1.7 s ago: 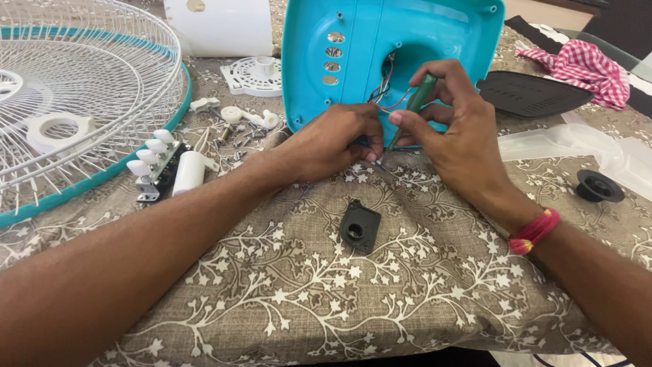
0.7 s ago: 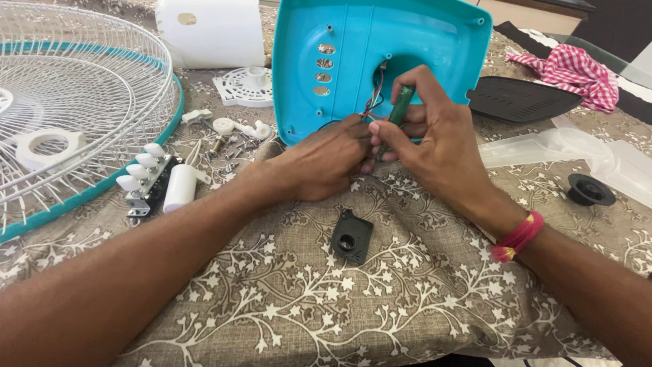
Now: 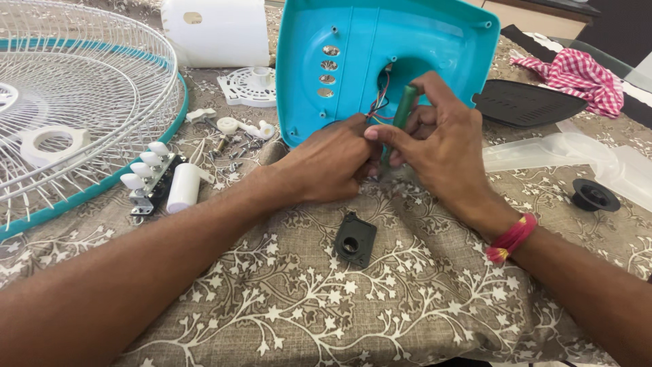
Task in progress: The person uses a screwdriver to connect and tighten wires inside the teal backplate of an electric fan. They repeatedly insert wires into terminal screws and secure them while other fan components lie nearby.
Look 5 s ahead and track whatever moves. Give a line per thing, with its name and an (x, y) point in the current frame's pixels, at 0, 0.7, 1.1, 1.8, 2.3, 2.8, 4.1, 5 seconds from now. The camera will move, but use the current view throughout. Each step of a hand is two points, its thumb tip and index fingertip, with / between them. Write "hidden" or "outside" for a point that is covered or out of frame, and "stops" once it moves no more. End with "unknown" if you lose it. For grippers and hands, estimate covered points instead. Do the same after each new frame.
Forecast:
green-handled screwdriver: (397, 125) (411, 123) (407, 125) (426, 132) (420, 140) (417, 132) (403, 126) (400, 130)
left hand: (356, 173)/(358, 170) (370, 175)/(372, 168) (366, 174)/(369, 171) (372, 174)/(370, 170) (365, 166)/(368, 160) (362, 168)/(367, 164) (349, 166)/(364, 168) (348, 166)/(364, 168)
right hand: (370, 130)/(401, 103) (414, 107)/(423, 89) (403, 113)/(417, 98) (431, 108)/(436, 100) (452, 72)/(445, 116) (437, 69)/(454, 106) (418, 68)/(423, 113) (418, 69)/(424, 113)

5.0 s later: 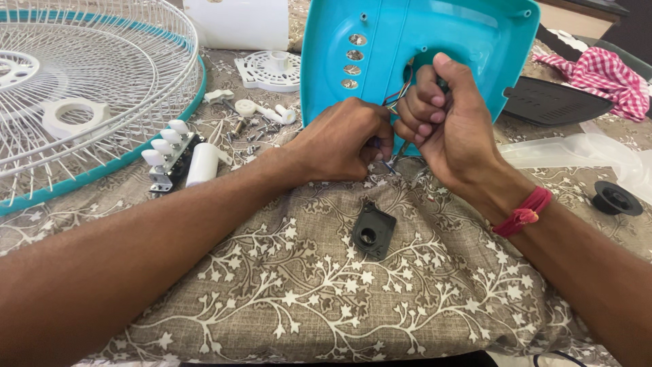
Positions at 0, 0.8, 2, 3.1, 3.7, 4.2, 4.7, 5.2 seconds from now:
green-handled screwdriver: (421, 118) (418, 119) (423, 118) (430, 122) (434, 122) (452, 103) (451, 111) (449, 118)
bundle of thin colored wires: (391, 103) (389, 103) (392, 102) (390, 104) (392, 101) (394, 92) stops
left hand: (363, 154)/(379, 157) (362, 156)/(377, 157) (362, 156)/(378, 157) (379, 168)/(379, 162) (381, 156)/(382, 151) (389, 113)/(380, 106) (390, 99)/(374, 86) (392, 102)/(375, 89)
right hand: (444, 54)/(447, 102) (439, 61)/(444, 108) (443, 61)/(448, 106) (443, 69)/(453, 111) (455, 73)/(461, 112) (433, 69)/(449, 95) (412, 93)/(402, 98) (411, 102)/(405, 110)

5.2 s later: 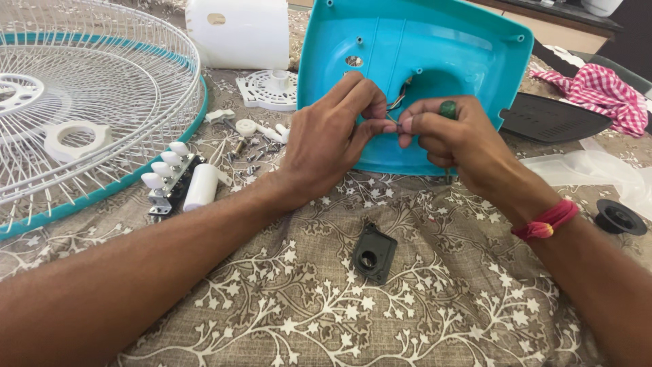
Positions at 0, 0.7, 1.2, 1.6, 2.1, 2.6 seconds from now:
left hand: (391, 123)/(373, 110) (389, 113)/(390, 113) (382, 114)/(382, 117) (383, 113)/(382, 115) (385, 115)/(388, 119) (389, 117)/(391, 124)
right hand: (410, 122)/(404, 129) (413, 109)/(407, 110) (401, 121)/(393, 113) (388, 124)/(388, 109) (389, 123)/(392, 111) (395, 121)/(399, 115)

